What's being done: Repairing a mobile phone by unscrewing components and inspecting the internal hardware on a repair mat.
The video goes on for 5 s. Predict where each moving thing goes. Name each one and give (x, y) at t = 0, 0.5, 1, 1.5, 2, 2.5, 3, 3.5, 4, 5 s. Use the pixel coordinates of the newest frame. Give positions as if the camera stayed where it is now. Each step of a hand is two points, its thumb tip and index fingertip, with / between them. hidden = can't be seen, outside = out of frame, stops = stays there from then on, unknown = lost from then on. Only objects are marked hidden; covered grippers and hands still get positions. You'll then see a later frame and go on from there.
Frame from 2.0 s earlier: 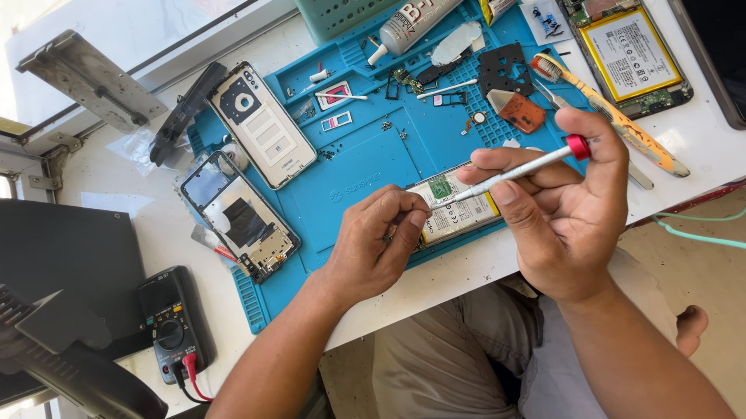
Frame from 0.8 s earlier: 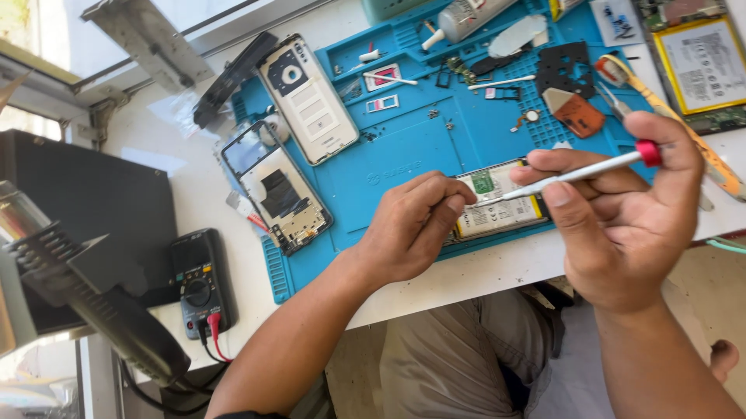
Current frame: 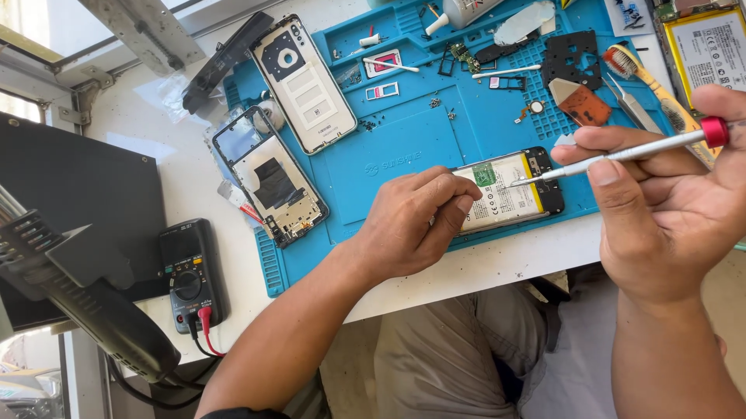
silver screwdriver with red cap: (620, 156) (639, 153) (664, 146) (641, 150) (615, 158) (627, 154) (637, 150) (636, 148) (634, 143) (625, 148)
right hand: (602, 152)/(690, 105) (620, 152)/(713, 101) (650, 141)/(728, 95) (624, 152)/(681, 100) (594, 166)/(645, 110) (601, 160)/(661, 107) (598, 149)/(679, 108) (602, 149)/(678, 102) (601, 153)/(670, 93) (594, 164)/(651, 97)

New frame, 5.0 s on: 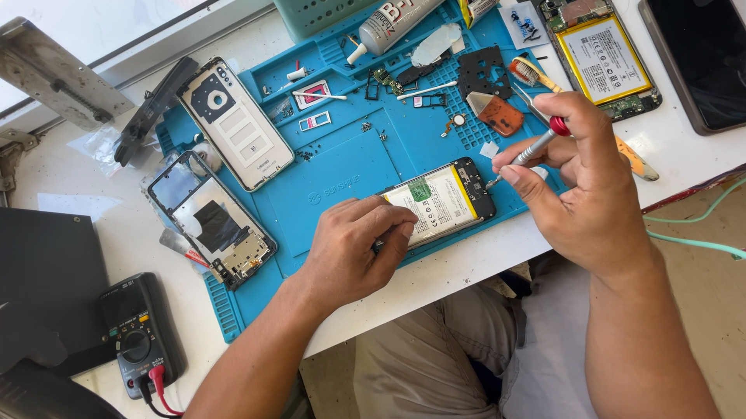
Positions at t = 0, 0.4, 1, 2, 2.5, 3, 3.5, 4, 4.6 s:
silver screwdriver with red cap: (527, 154) (526, 158) (474, 189) (471, 196) (484, 189) (478, 193) (507, 168) (521, 161) (507, 167)
left hand: (410, 227)/(414, 221) (409, 228)/(413, 222) (415, 230)/(412, 214) (401, 233)/(403, 232) (404, 223)/(407, 224) (403, 223)/(404, 224) (394, 220)/(401, 189) (399, 221)/(406, 192) (400, 222)/(406, 192)
right hand: (506, 170)/(537, 107) (508, 170)/(538, 114) (451, 210)/(500, 142) (448, 216)/(492, 149) (464, 203)/(521, 143) (455, 207)/(513, 150) (486, 179)/(541, 125) (504, 170)/(545, 110) (480, 183)/(521, 122)

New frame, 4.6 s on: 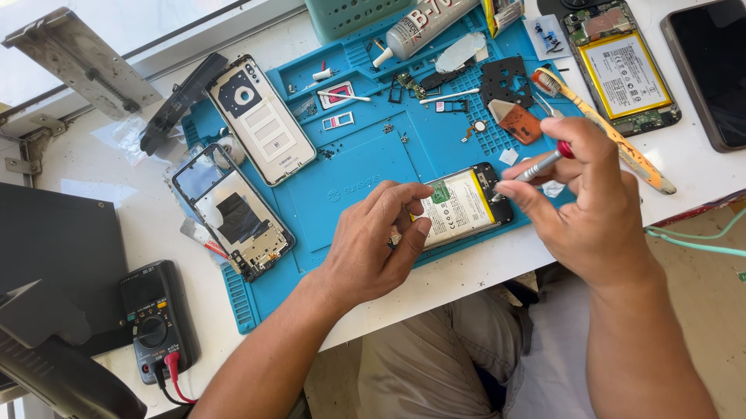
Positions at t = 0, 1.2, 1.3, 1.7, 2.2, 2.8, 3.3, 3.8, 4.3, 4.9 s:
silver screwdriver with red cap: (532, 173) (545, 165) (547, 164) (539, 166) (554, 161) (541, 171) (539, 173) (573, 158) (625, 130) (529, 179)
left hand: (423, 221)/(430, 193) (426, 224)/(431, 194) (427, 224)/(432, 194) (427, 224)/(430, 196) (429, 225)/(431, 197) (431, 225)/(433, 197) (430, 225)/(434, 205) (425, 220)/(424, 196) (441, 241)/(427, 184) (438, 258)/(406, 186)
right hand: (503, 188)/(548, 130) (503, 165)/(570, 121) (521, 173)/(564, 122) (507, 183)/(551, 125) (517, 170)/(554, 121) (506, 191)/(530, 135) (511, 189)/(537, 134) (541, 167)/(609, 116) (601, 125)/outside (506, 170)/(519, 118)

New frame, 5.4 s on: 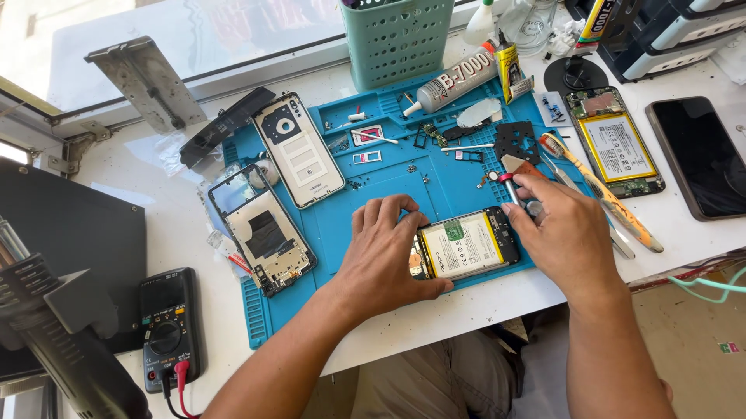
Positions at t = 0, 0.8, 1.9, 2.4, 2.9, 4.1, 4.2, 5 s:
opened Oppo phone with exposed battery: (453, 248) (452, 245) (407, 236) (410, 244) (414, 248) (397, 243) (397, 244) (400, 250)
left hand: (451, 289)/(426, 221) (430, 267)/(433, 216) (409, 215)/(425, 216) (393, 223)/(410, 211) (400, 221)/(409, 217) (387, 206)/(427, 194) (392, 206)/(429, 195) (400, 212)/(421, 195)
right hand: (510, 206)/(515, 175) (456, 254)/(453, 220) (433, 250)/(419, 268) (432, 258)/(429, 275) (446, 242)/(455, 232) (454, 259)/(453, 224) (468, 255)/(466, 223) (531, 148)/(502, 117)

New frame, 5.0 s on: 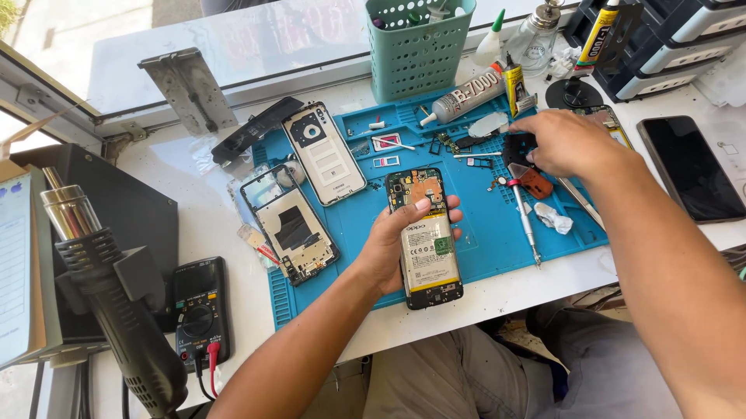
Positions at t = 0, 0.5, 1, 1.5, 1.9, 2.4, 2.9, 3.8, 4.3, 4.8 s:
opened Oppo phone with exposed battery: (424, 239) (426, 240) (427, 240) (430, 240) (434, 246) (434, 245) (436, 247) (441, 251) (445, 255) (450, 260)
black plastic motherboard cover: (520, 150) (522, 149) (531, 145) (484, 190) (450, 201) (443, 203) (441, 203) (445, 207) (448, 211) (454, 218)
left hand: (426, 202)/(442, 191) (428, 202)/(443, 191) (412, 195)/(445, 191) (390, 184)/(460, 198) (391, 191)/(453, 202) (393, 192)/(453, 200) (410, 200)/(460, 220) (423, 216)/(460, 215) (426, 218)/(464, 221) (439, 226)/(470, 221)
right hand: (538, 155)/(511, 128) (530, 159)/(516, 119) (547, 148)/(544, 147) (493, 212)/(503, 188) (466, 219)/(469, 181) (460, 221)/(463, 181) (456, 218)/(458, 181) (458, 219)/(464, 183) (469, 215)/(474, 184) (484, 209)/(463, 210)

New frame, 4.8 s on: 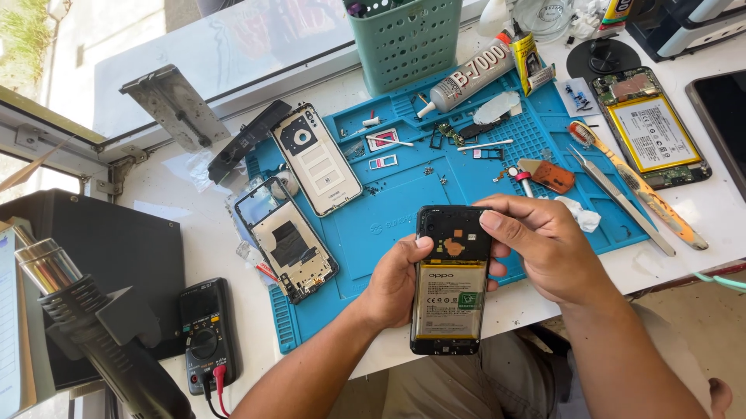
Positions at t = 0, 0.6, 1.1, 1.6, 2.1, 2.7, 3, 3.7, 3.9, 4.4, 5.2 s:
opened Oppo phone with exposed battery: (451, 279) (449, 279) (445, 277) (446, 278) (446, 277) (447, 278) (450, 286) (451, 293) stops
black plastic motherboard cover: (453, 233) (451, 231) (446, 229) (447, 229) (446, 228) (449, 229) (456, 235) (461, 243) (463, 243) (466, 250) (465, 249)
left hand: (437, 242)/(474, 231) (434, 243)/(477, 233) (417, 236)/(451, 233) (420, 239)/(451, 236) (429, 238)/(471, 233) (419, 237)/(455, 233) (435, 245)/(484, 245) (431, 246)/(498, 242) (431, 247)/(499, 247) (436, 252)/(505, 249) (434, 250)/(504, 253)
right hand: (487, 220)/(464, 222) (484, 217)/(463, 215) (488, 229)/(462, 209) (485, 228)/(462, 206) (483, 240)/(457, 209) (484, 238)/(456, 211) (492, 239)/(468, 212) (496, 233)/(472, 196) (505, 210)/(475, 215) (521, 198)/(510, 230) (534, 200)/(511, 175)

